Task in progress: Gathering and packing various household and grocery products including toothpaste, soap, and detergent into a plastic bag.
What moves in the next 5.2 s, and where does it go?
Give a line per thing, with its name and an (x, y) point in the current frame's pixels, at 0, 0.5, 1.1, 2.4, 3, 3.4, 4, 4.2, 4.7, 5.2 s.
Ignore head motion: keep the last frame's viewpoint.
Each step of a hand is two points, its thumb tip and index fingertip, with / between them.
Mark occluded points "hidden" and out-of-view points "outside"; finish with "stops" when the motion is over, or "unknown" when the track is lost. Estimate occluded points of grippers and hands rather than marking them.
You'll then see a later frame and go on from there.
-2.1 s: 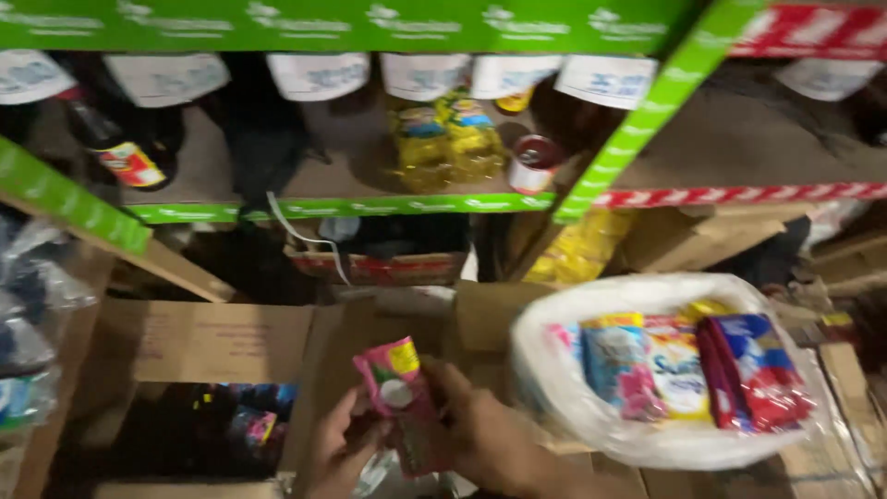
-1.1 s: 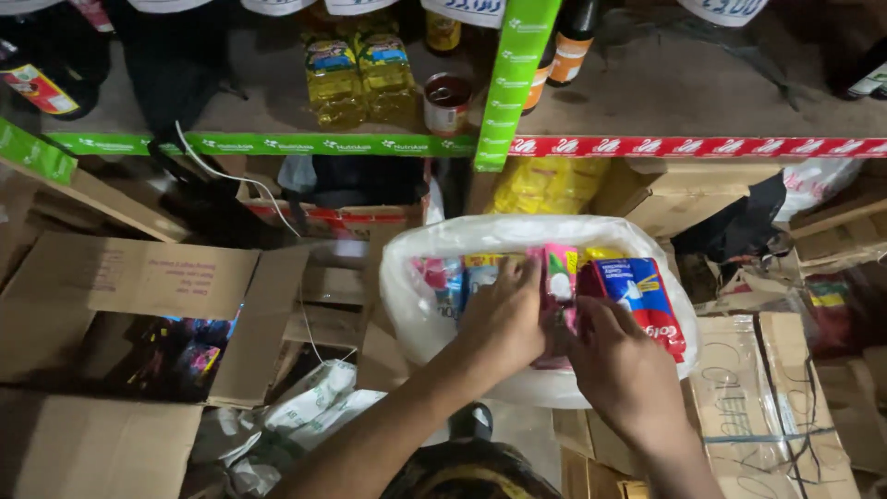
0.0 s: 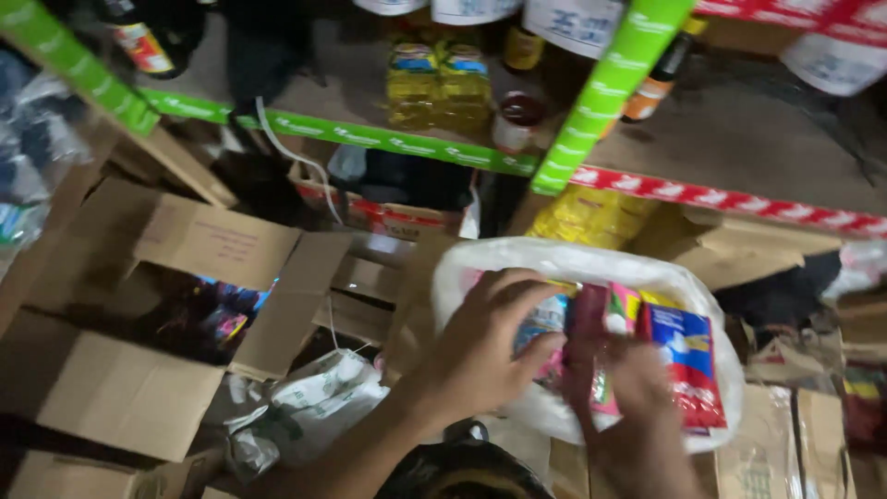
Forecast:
red Downy sachet bundle: hidden hidden hidden hidden hidden (278, 277) (290, 249) (292, 253) (280, 273) (278, 325)
red Downy sachet bundle: hidden hidden hidden hidden hidden hidden hidden hidden (181, 302) (254, 360)
left hand: (557, 348)/(555, 290) (332, 360)/(326, 338) (261, 348)/(255, 332) (220, 311)/(213, 311) (225, 315)/(214, 319) (279, 283)/(276, 284) (186, 297)/(175, 289) (200, 298)/(184, 297) (183, 296)/(161, 294) (227, 392)/(239, 395)
right hand: (573, 381)/(587, 339) (331, 435)/(323, 408) (276, 366)/(275, 363) (305, 258)/(301, 250) (295, 267)/(292, 259) (291, 263)/(290, 270) (287, 250)/(289, 258) (294, 251)/(293, 236) (276, 273)/(276, 284) (289, 321)/(277, 333)

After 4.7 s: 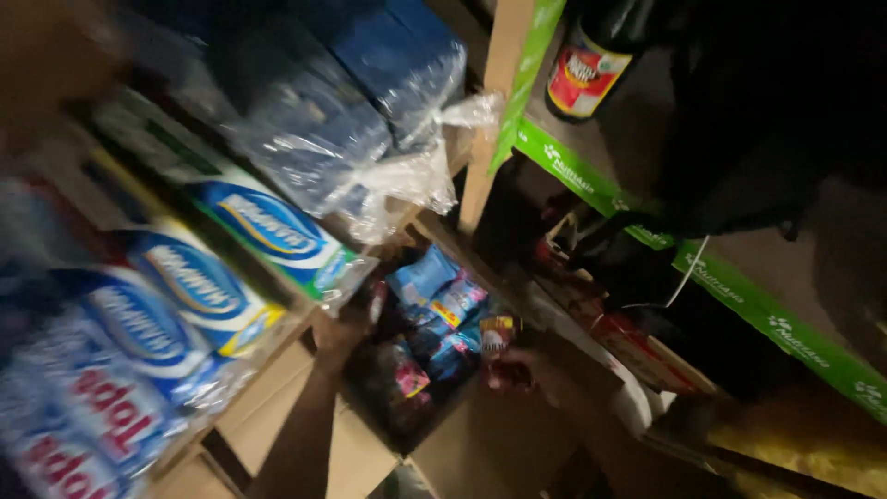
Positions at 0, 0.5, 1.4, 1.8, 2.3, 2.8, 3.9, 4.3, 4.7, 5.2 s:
red Downy sachet bundle: (502, 352) (493, 461) outside outside hidden hidden outside hidden outside hidden
red Downy sachet bundle: (369, 302) (423, 433) outside outside outside outside outside outside outside outside
left hand: (374, 299)/(355, 282) (383, 458)/(390, 464) outside outside outside outside outside outside outside outside
right hand: (499, 352)/(489, 360) (510, 450)/(479, 441) outside outside unknown

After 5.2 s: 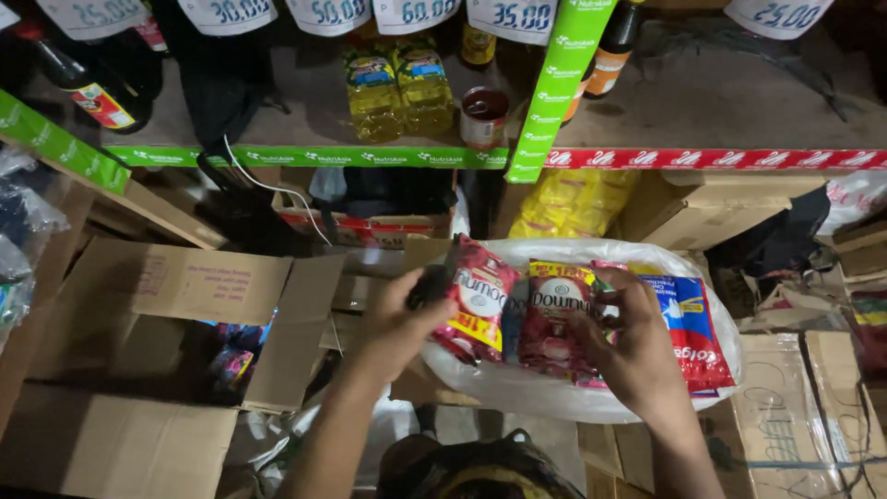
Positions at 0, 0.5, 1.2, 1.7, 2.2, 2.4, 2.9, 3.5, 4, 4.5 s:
red Downy sachet bundle: (475, 298) (491, 350) (504, 313) (492, 324) (494, 310) stops
left hand: (454, 311)/(449, 290) (449, 324)/(472, 288) (407, 305)/(463, 272) (480, 289)/(479, 261) (494, 284)/(477, 246) (498, 284)/(481, 249) (482, 303)/(453, 256) (444, 350)/(446, 338) (455, 342)/(445, 354) (423, 262)/(442, 260)
right hand: (574, 321)/(597, 276) (568, 334)/(599, 264) (499, 384)/(544, 302) (553, 381)/(558, 300) (579, 364)/(579, 321) (563, 369)/(578, 317) (501, 392)/(505, 316) (505, 384)/(509, 310) (513, 368)/(516, 307) (507, 359)/(513, 299)

